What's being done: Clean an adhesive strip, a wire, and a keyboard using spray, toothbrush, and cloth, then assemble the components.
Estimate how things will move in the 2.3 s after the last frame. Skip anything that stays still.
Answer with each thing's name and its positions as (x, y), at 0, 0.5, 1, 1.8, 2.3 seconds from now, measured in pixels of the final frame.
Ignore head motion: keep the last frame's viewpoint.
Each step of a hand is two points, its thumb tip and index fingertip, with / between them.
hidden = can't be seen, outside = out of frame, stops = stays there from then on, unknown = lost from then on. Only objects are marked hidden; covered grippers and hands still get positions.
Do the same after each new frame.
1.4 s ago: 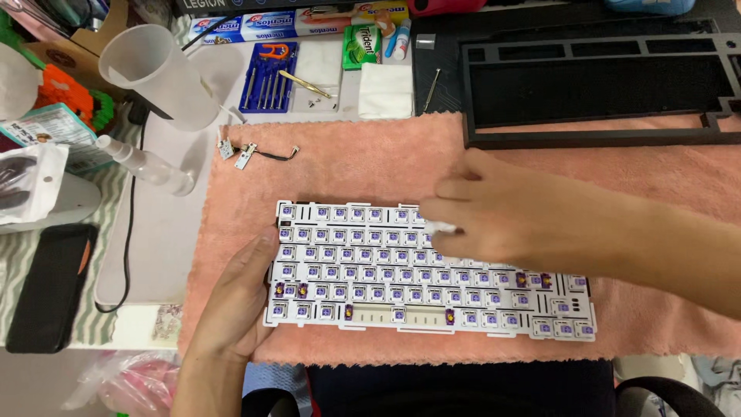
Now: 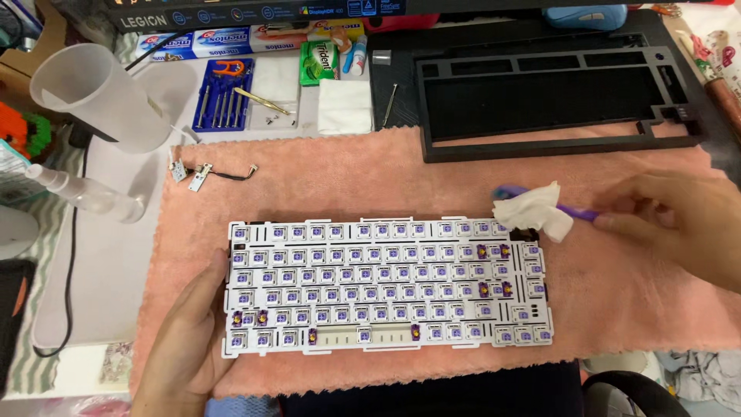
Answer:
purple toothbrush: (567, 210) (535, 205) (482, 251) (436, 219) (435, 217)
right hand: (602, 219)/(600, 203) (569, 242)/(536, 208) (544, 265)/(510, 237) (457, 211)/(443, 187) (452, 204)/(448, 183)

